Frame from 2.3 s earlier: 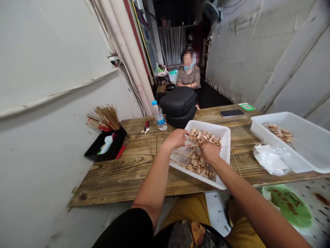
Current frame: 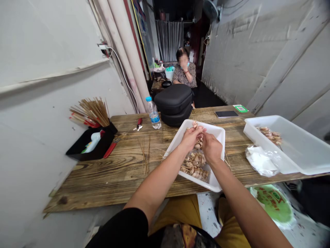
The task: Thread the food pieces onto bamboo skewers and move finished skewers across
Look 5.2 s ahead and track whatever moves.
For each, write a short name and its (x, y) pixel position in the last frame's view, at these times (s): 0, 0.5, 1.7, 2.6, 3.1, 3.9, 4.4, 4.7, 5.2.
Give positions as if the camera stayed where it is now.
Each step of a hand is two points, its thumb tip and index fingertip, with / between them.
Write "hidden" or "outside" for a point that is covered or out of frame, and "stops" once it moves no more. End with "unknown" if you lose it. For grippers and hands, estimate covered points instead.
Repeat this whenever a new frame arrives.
bamboo skewer with pale meat chunks: (203, 134) (200, 133) (200, 135) (200, 134) (197, 132) (199, 133) (190, 131) (185, 133) (187, 135)
left hand: (202, 126)/(203, 127) (205, 129)/(203, 131) (200, 131)/(202, 132) (198, 128)/(199, 129) (190, 122)/(195, 123) (197, 125)/(200, 127) (186, 124)/(186, 125) (177, 124)/(178, 125) (180, 125)/(182, 126)
right hand: (205, 136)/(203, 134) (203, 137)/(202, 136) (202, 140)/(201, 138) (203, 140)/(201, 138) (203, 139)/(200, 137) (203, 139)/(201, 138) (201, 140)/(202, 142) (200, 146)/(202, 150) (195, 147)/(198, 150)

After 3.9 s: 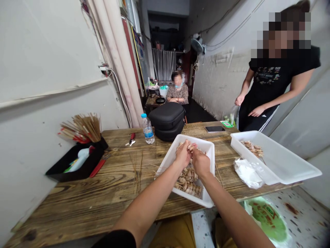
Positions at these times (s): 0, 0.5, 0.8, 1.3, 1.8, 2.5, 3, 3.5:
bamboo skewer with pale meat chunks: (191, 147) (182, 146) (177, 148) (180, 150) (186, 152) (188, 152) (189, 154) (191, 155)
left hand: (189, 140)/(191, 142) (178, 139)/(178, 140) (171, 139)/(171, 140) (173, 140)/(175, 140) (186, 147)/(186, 145) (191, 150)/(191, 148) (192, 152)/(191, 149) (193, 153)/(193, 151)
right hand: (194, 153)/(193, 153) (193, 154)/(194, 156) (191, 160)/(194, 164) (187, 162)/(190, 165) (189, 158)/(190, 164) (189, 158)/(190, 163) (188, 161)/(189, 162) (191, 160)/(191, 161)

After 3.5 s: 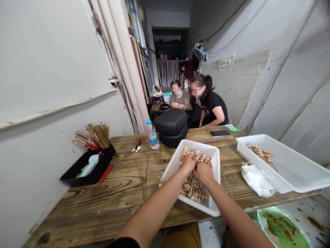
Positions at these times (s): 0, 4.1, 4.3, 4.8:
bamboo skewer with pale meat chunks: (195, 161) (212, 155) (218, 154) (216, 153)
left hand: (197, 159)/(198, 156) (198, 163)/(198, 164) (197, 166)/(195, 165) (194, 162)/(194, 165)
right hand: (195, 166)/(196, 166) (210, 167)/(207, 171) (217, 166)/(214, 171) (216, 166)/(214, 172)

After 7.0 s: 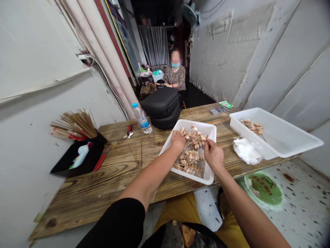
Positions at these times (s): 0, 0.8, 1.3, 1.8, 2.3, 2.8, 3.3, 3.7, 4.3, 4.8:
left hand: (182, 139)/(183, 142) (187, 135)/(185, 134) (187, 126)/(187, 124) stops
right hand: (207, 143)/(205, 140) (207, 143)/(204, 142) (205, 149)/(203, 152) stops

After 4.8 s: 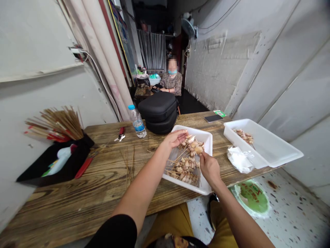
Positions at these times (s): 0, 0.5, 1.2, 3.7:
bamboo skewer with pale meat chunks: (195, 145) (194, 145) (217, 137) hidden
left hand: (186, 131)/(186, 131) (187, 134)/(187, 132) (186, 132)/(185, 132) (182, 161)/(191, 152)
right hand: (201, 155)/(200, 159) (201, 155)/(199, 158) (224, 148)/(220, 151) unknown

